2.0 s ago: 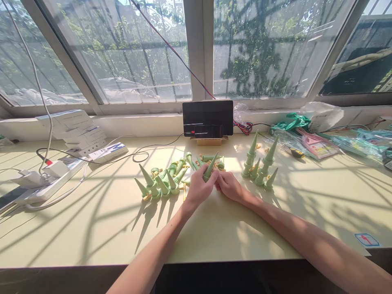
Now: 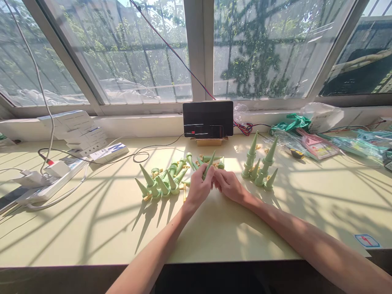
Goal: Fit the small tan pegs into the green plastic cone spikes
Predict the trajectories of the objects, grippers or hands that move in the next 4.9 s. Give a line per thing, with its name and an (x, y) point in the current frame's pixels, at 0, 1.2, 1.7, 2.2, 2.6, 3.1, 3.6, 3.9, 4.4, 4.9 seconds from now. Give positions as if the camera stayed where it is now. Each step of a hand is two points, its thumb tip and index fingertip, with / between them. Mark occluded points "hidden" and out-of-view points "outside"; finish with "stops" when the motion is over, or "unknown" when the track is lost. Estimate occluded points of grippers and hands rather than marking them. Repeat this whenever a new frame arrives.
right hand: (215, 171)/(216, 186) (216, 170)/(218, 187) (215, 171)/(221, 190) (216, 171)/(221, 193) (216, 171)/(219, 189) (215, 172)/(219, 188) (215, 171)/(220, 189) (215, 171)/(221, 189) (216, 171)/(220, 189) (215, 171)/(220, 192)

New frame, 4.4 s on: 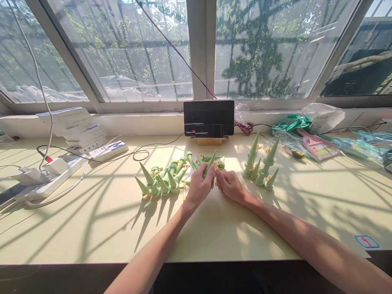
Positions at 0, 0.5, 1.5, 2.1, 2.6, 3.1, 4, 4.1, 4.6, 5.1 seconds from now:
green plastic cone spike: (209, 166) (209, 166) (209, 166) (209, 166) (209, 167) (210, 166) (210, 164) (210, 165) (216, 169) (223, 168)
left hand: (216, 166)/(212, 177) (216, 166)/(211, 177) (216, 166)/(213, 177) (215, 166)/(211, 178) (216, 166)/(212, 178) (216, 166)/(212, 178) (215, 166)/(215, 173) (216, 166)/(216, 174) (222, 172)/(223, 177) (215, 166)/(215, 169)
right hand: (216, 170)/(221, 188) (215, 170)/(220, 192) (216, 170)/(219, 188) (216, 170)/(220, 188) (216, 171)/(220, 189) (217, 170)/(220, 189) (222, 164)/(218, 175) (225, 162)/(218, 168) (222, 163)/(219, 168) (230, 160)/(229, 168)

